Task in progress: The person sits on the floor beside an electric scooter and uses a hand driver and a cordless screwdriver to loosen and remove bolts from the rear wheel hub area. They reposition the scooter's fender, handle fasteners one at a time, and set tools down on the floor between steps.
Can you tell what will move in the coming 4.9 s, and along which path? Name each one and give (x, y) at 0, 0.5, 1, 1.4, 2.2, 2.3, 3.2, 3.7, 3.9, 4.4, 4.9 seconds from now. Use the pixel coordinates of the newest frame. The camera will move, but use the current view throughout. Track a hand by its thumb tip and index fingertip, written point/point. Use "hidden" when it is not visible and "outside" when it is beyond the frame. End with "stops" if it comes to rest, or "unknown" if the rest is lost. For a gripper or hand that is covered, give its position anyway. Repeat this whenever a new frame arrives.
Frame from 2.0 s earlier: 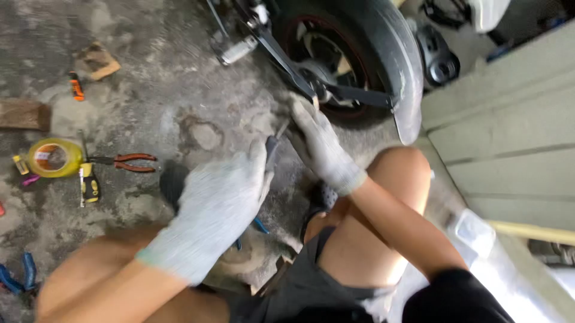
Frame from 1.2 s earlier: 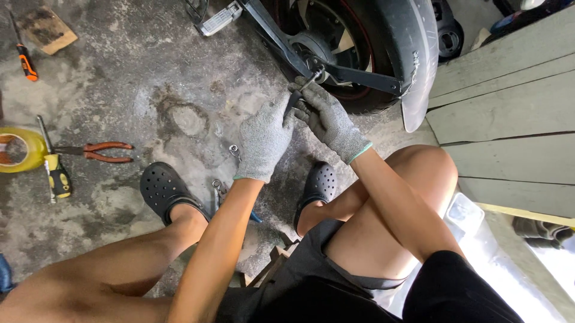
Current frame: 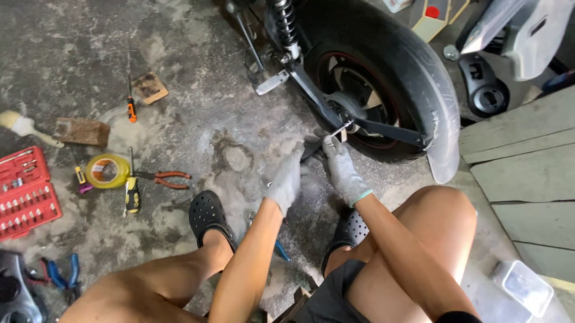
black-handled socket driver: (323, 141) (325, 144) (326, 145) (321, 149) (320, 151) (322, 154) (305, 143) (319, 151) (317, 151) (321, 154) (322, 155)
left hand: (300, 149)/(309, 155) (314, 164)/(304, 161) (311, 172)/(302, 149) (301, 158)/(304, 165) (298, 155)/(302, 170) (296, 156)/(308, 176) (296, 156)/(304, 177) (302, 171)/(296, 163) (299, 172)/(295, 161) (300, 157)/(296, 151) (314, 166)/(315, 171)
right hand: (323, 135)/(314, 138) (324, 140)/(315, 137) (323, 145)/(318, 143) (316, 155)/(311, 148) (328, 153)/(320, 148) (329, 151)/(321, 144) (322, 147)/(322, 142) (349, 134)/(346, 134) (351, 135)/(349, 136) stops

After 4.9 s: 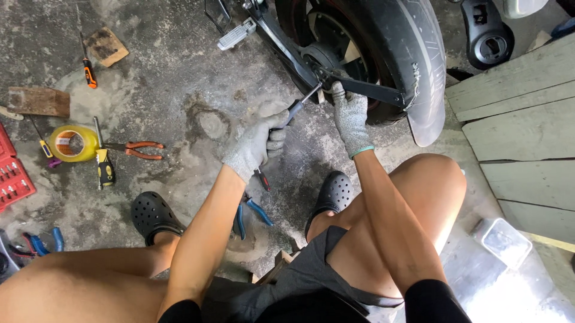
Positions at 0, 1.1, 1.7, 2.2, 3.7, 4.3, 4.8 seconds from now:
black-handled socket driver: (299, 104) (299, 103) (301, 108) (297, 107) (287, 102) (290, 103) (293, 103)
left hand: (290, 117)/(293, 123) (295, 127)/(284, 114) (297, 132)/(281, 129) (295, 128)/(285, 120) (288, 112)/(289, 113) (289, 114)/(283, 103) (293, 114)/(294, 104)
right hand: (335, 82)/(337, 84) (331, 81)/(338, 73) (326, 87)/(333, 76) (323, 102)/(334, 77) (327, 99)/(334, 78) (322, 98)/(330, 75) (322, 97)/(331, 73)

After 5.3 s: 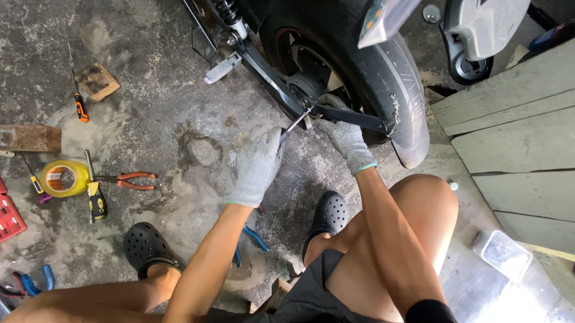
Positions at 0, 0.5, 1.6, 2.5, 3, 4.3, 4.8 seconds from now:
black-handled socket driver: (287, 131) (286, 131) (271, 148) (237, 191) (277, 165) (211, 232) (203, 226)
left hand: (283, 143)/(278, 127) (286, 142)/(281, 131) (271, 154)/(265, 165) (234, 205)/(219, 204) (272, 175)/(260, 165) (207, 247)/(195, 242) (205, 231)/(201, 245)
right hand: (315, 123)/(321, 99) (313, 126)/(322, 108) (319, 126)/(323, 111) (286, 144)/(278, 146) (287, 148)/(285, 146) (283, 166)/(277, 156) (311, 172)/(306, 162)

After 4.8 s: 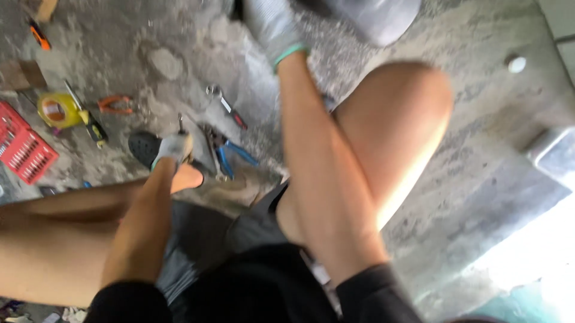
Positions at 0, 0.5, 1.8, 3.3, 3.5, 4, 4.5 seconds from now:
black-handled socket driver: (181, 131) (210, 90) stops
blue-handled pliers: (225, 148) (225, 148) outside (348, 11) (353, 27) (360, 7) (387, 18)
left hand: (191, 136)/(189, 149) (248, 130)/(245, 134) (331, 28)/(321, 3) outside (354, 5)/(348, 6) (362, 1)/(358, 8) (319, 35)/(320, 39)
right hand: (275, 66)/(273, 53) (325, 55)/(314, 44) (332, 30)/(344, 22) (406, 45)/(393, 47) (405, 42)/(386, 36) (408, 42)/(402, 37) (419, 22)/(423, 20)

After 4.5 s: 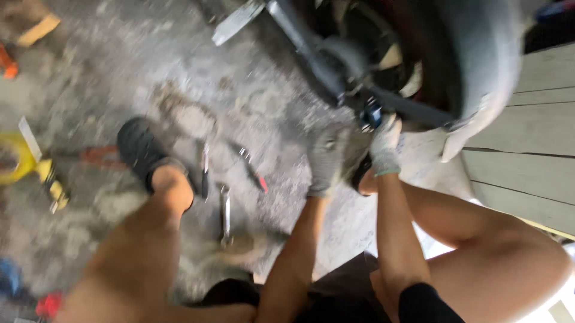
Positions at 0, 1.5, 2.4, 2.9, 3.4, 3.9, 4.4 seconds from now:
black-handled socket driver: (205, 171) (277, 124) (310, 91) (309, 88) (312, 95) (306, 93) (302, 97)
blue-handled pliers: (372, 113) (354, 97) (349, 87) (347, 87) (347, 90) (344, 89) (337, 91)
left hand: (343, 134)/(339, 135) (283, 152)/(271, 129) (322, 111)/(315, 93) (311, 108)/(309, 92) (316, 113)/(312, 94) (314, 111)/(307, 97) (316, 121)/(311, 111)
right hand: (386, 114)/(385, 110) (377, 91)/(367, 93) (373, 81)/(362, 97) (370, 84)/(360, 89) (372, 86)/(361, 93) (367, 84)/(357, 91) (362, 87)/(355, 97)

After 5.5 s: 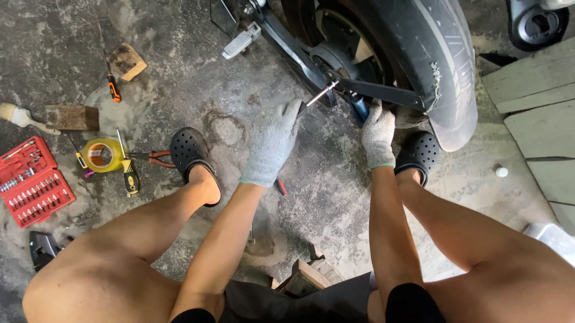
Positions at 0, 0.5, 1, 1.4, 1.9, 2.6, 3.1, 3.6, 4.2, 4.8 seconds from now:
black-handled socket driver: (307, 105) (301, 106) (303, 101) (298, 102) (293, 99) (295, 98) (294, 99) (296, 105) (293, 99) (299, 100)
blue-handled pliers: (358, 108) (358, 107) (359, 105) (357, 106) (350, 97) (344, 94) (343, 96) (344, 103) (345, 99) (345, 98)
left hand: (299, 120)/(296, 103) (297, 120)/(290, 103) (300, 118)/(292, 95) (296, 121)/(292, 106) (275, 101)/(287, 103) (272, 110)/(293, 114) (279, 119)/(292, 132) (290, 127)/(279, 111) (275, 115)/(287, 119) (287, 121)/(290, 119)
right hand: (376, 101)/(372, 107) (369, 107)/(371, 99) (373, 102)/(373, 99) (370, 101)/(371, 98) (367, 88)/(361, 109) (360, 90)/(357, 99) (359, 95)/(362, 91) (363, 95)/(354, 113) (363, 93)/(354, 113) (362, 97)/(359, 102)

